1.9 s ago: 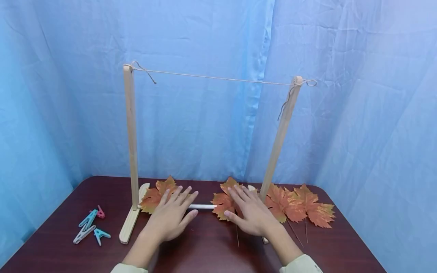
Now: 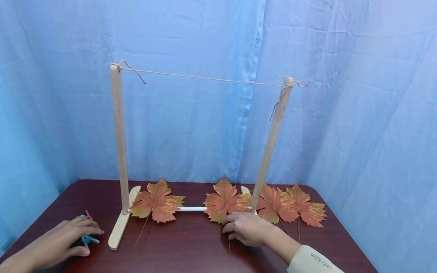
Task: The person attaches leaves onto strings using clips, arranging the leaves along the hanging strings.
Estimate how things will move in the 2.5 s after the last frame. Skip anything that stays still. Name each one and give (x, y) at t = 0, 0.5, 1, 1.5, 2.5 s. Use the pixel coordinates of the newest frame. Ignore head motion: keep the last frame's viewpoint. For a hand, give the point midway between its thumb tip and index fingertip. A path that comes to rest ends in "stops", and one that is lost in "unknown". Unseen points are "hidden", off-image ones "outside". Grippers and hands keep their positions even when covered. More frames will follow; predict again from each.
orange maple leaf: (225, 202) (220, 200) (216, 197) (220, 194) (223, 177)
turquoise clothespin: (89, 240) (90, 240) (94, 235) (98, 223) (125, 187)
left hand: (103, 242) (101, 243) (106, 237) (111, 224) (135, 188)
right hand: (229, 234) (224, 222) (218, 212) (218, 192) (234, 147)

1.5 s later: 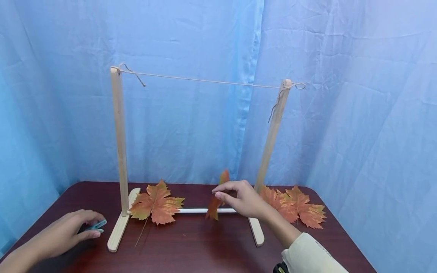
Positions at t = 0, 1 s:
orange maple leaf: (218, 196) (222, 178)
turquoise clothespin: (98, 225) (125, 189)
left hand: (110, 226) (134, 190)
right hand: (218, 193) (233, 149)

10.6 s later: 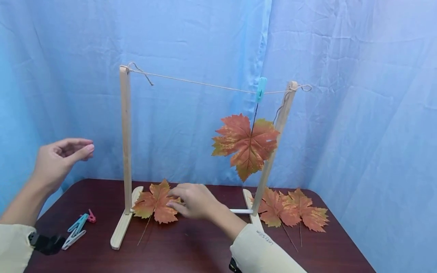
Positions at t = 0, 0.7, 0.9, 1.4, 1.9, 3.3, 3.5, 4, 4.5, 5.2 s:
orange maple leaf: (156, 203) (156, 203) (156, 203) (159, 200) (160, 201) (176, 200) (176, 196) (179, 186) (174, 204) (185, 193)
gray clothespin: (74, 239) (74, 239) (74, 239) (74, 240) (78, 235) (83, 224) (83, 224) (98, 214) (112, 201) (143, 176)
left hand: (100, 147) (96, 198) (92, 209) (86, 227) (88, 232) (92, 217) (93, 215) (108, 207) (121, 195) (150, 171)
right hand: (171, 201) (154, 222) (153, 223) (149, 229) (147, 233) (158, 220) (160, 214) (168, 198) (178, 184) (193, 163)

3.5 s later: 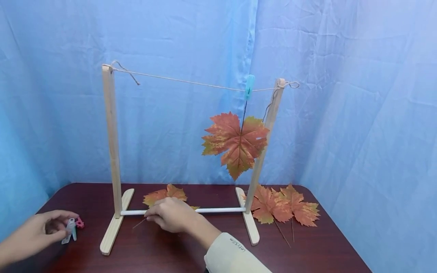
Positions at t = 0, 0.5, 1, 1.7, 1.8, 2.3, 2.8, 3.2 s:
orange maple leaf: (167, 197) (169, 187) (165, 206) (175, 194) (177, 192) (187, 171) (194, 161) (199, 154)
gray clothespin: (70, 231) (86, 220) (99, 205) (131, 178) (134, 173) (144, 147) (163, 122) (179, 105)
left hand: (81, 220) (96, 211) (110, 198) (139, 172) (142, 167) (152, 141) (171, 116) (186, 99)
right hand: (151, 217) (159, 200) (168, 185) (183, 163) (186, 159) (199, 138) (206, 126) (213, 116)

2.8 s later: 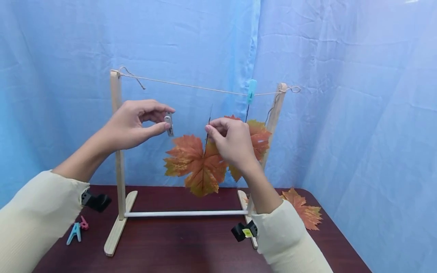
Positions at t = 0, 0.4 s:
gray clothespin: (169, 125) (184, 109)
left hand: (176, 120) (191, 103)
right hand: (209, 129) (216, 120)

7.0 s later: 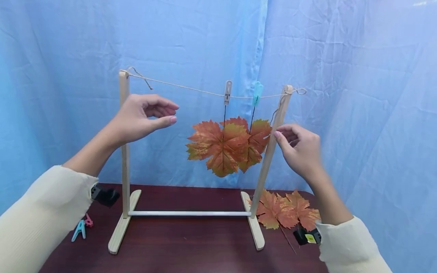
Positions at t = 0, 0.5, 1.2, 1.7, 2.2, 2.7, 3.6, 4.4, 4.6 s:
orange maple leaf: (275, 209) (275, 209) (275, 209) (275, 209) (275, 209) (270, 208) (263, 204) (259, 202) (262, 200)
left hand: (181, 115) (156, 147) (123, 181) (97, 206) (91, 219) (91, 221) stops
right hand: (279, 132) (291, 158) (288, 201) (285, 225) (286, 235) (277, 233) (269, 232) (263, 226) (260, 228)

